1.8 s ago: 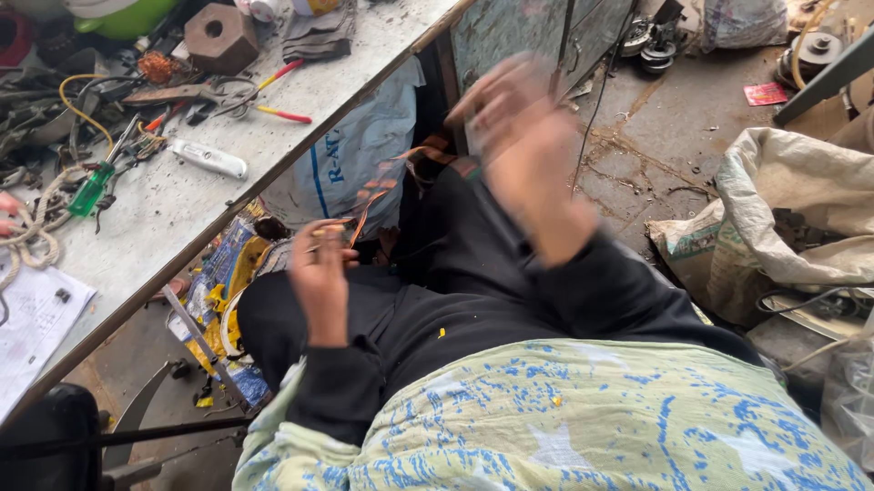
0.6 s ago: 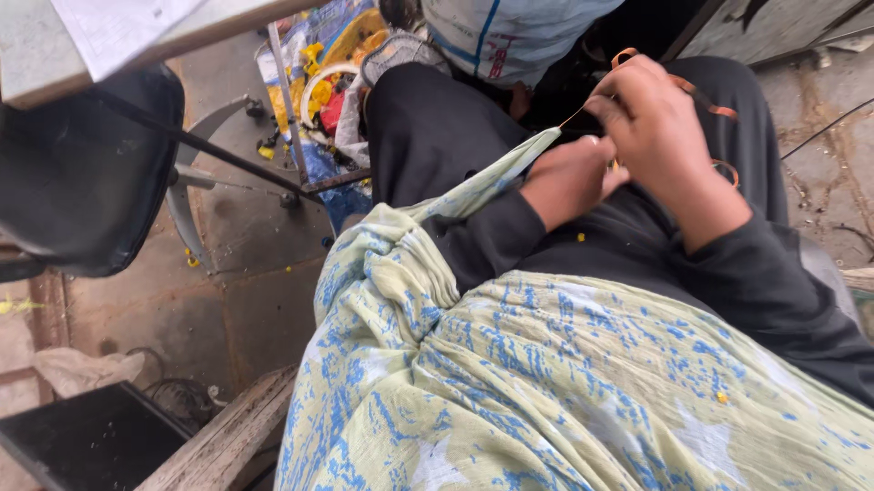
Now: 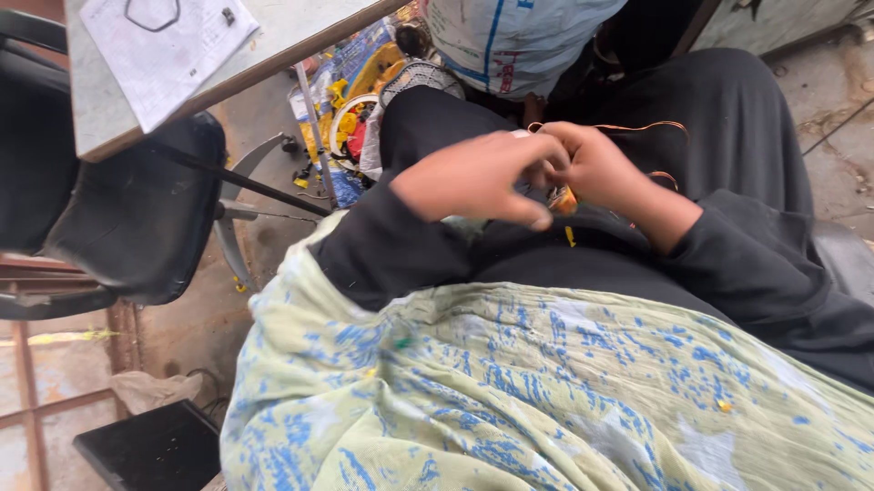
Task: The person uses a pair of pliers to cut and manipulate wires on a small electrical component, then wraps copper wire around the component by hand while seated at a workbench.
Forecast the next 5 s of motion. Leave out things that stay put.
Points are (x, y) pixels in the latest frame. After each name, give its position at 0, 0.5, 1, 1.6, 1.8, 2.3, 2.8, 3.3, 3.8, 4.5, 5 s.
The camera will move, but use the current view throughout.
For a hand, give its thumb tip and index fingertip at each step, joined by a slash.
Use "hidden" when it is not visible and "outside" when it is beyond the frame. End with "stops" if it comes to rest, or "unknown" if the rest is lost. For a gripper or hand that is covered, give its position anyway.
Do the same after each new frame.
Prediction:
small coil bobbin with blue core: (564, 200) (503, 206) (506, 202) (505, 204) (504, 202) (460, 176) (400, 205) (387, 236) (388, 210) (470, 190) (359, 218)
loose copper wire strands: (628, 130) (595, 145) (591, 148) (588, 154) (584, 147) (555, 122) (452, 146) (427, 123) (419, 157) (464, 107) (404, 211)
left hand: (543, 212)/(557, 165) (471, 220)/(466, 207) (489, 214)/(486, 204) (457, 180)/(455, 163) (502, 211)/(498, 189) (457, 185)/(462, 165) (412, 222)/(396, 191) (400, 248)/(380, 225) (367, 214)/(381, 199) (439, 193)/(461, 186) (376, 234)/(353, 203)
right hand: (536, 169)/(528, 153) (499, 198)/(509, 190) (504, 176)/(523, 172) (530, 175)/(512, 171) (527, 181)/(516, 171) (498, 183)/(493, 167) (444, 166)/(435, 155) (419, 197)/(402, 188) (432, 236)/(417, 236) (488, 70)/(467, 62) (432, 244)/(402, 204)

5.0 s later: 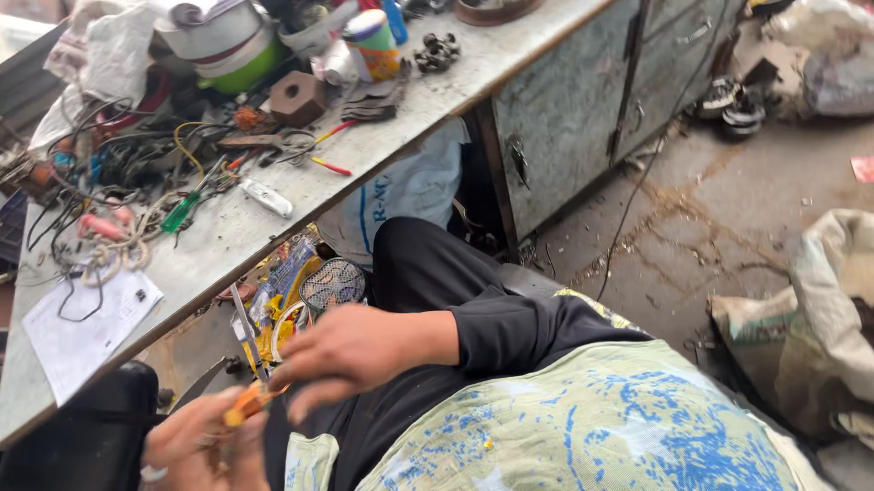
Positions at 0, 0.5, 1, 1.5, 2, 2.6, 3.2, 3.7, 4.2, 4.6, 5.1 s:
small coil bobbin with blue core: (246, 404) (201, 367) (240, 355) (276, 343) (311, 333) (82, 415) outside (37, 461) (148, 405) (349, 314) (382, 325)
loose copper wire strands: (280, 387) (358, 329) (481, 220) (445, 162) (324, 354) (307, 295) (290, 264) (327, 299) (360, 162) (420, 184) (448, 183)
left hand: (263, 413)/(238, 393) (187, 381)/(208, 361) outside (141, 335)/(150, 324) (298, 352)/(297, 321) (70, 438)/(60, 413) outside outside (162, 417)/(159, 391) (346, 321)/(339, 297) (382, 327)/(373, 317)
right hand: (303, 407)/(273, 383) (352, 338)/(338, 323) (560, 156)/(555, 152) (547, 93)/(542, 90) (335, 349)/(306, 326) (361, 190)/(361, 195) (335, 181)/(332, 187) (351, 255)/(348, 248) (413, 60)/(422, 67) (482, 12)/(483, 12) outside

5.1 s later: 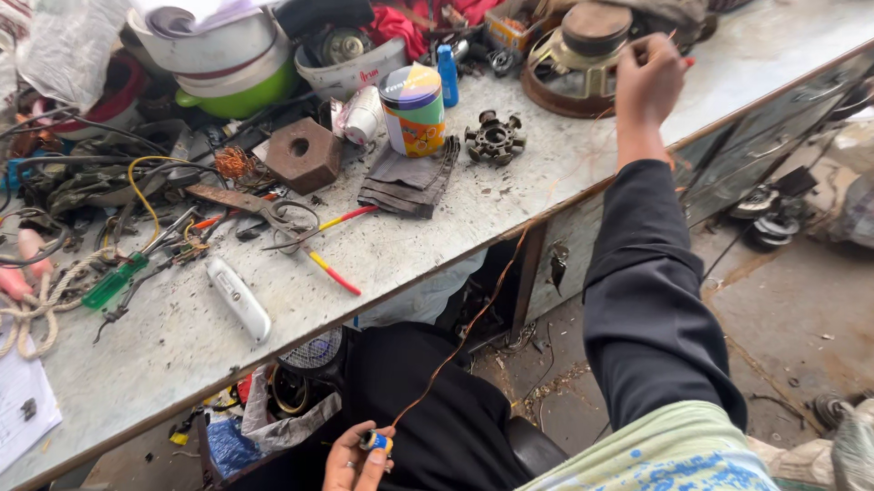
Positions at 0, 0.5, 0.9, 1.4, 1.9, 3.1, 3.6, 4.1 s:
small coil bobbin with blue core: (378, 442) (396, 437) (369, 435) outside outside outside outside outside
loose copper wire strands: (492, 293) (493, 291) (527, 361) outside outside outside outside outside
left hand: (378, 449)/(369, 427) (400, 447)/(391, 425) (371, 451)/(363, 420) outside outside outside outside outside
right hand: (627, 46)/(632, 52) (578, 34)/(587, 40) (484, 157)/(470, 147) outside outside outside outside outside

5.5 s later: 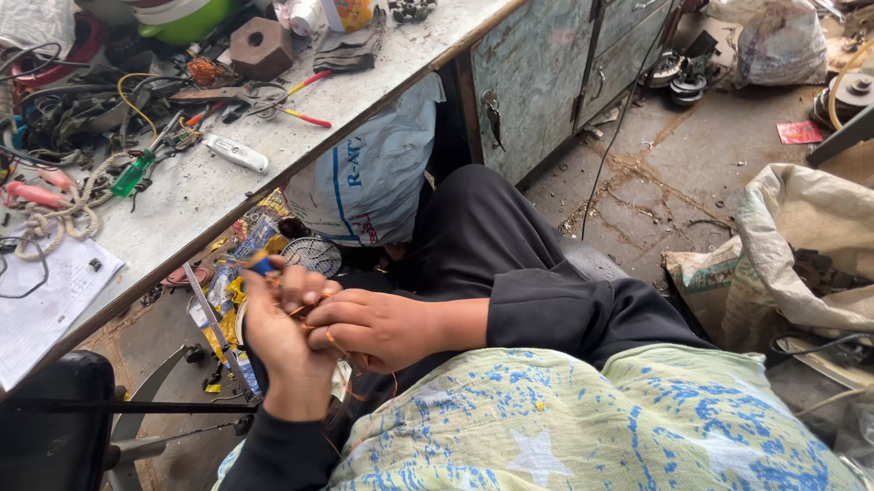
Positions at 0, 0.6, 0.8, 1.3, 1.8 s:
small coil bobbin with blue core: (257, 266) (303, 267) (307, 296) (338, 251) (375, 242)
loose copper wire strands: (328, 341) (365, 339) (362, 323) (378, 328) (447, 273)
left hand: (236, 270)/(274, 265) (284, 290)/(304, 267) (314, 308)/(309, 277) (318, 253)/(363, 237) (364, 252)/(390, 241)
right hand: (350, 353)/(310, 343) (363, 331)/(324, 266) (374, 308)/(364, 294) (362, 326)/(336, 304) (428, 286)/(429, 266)

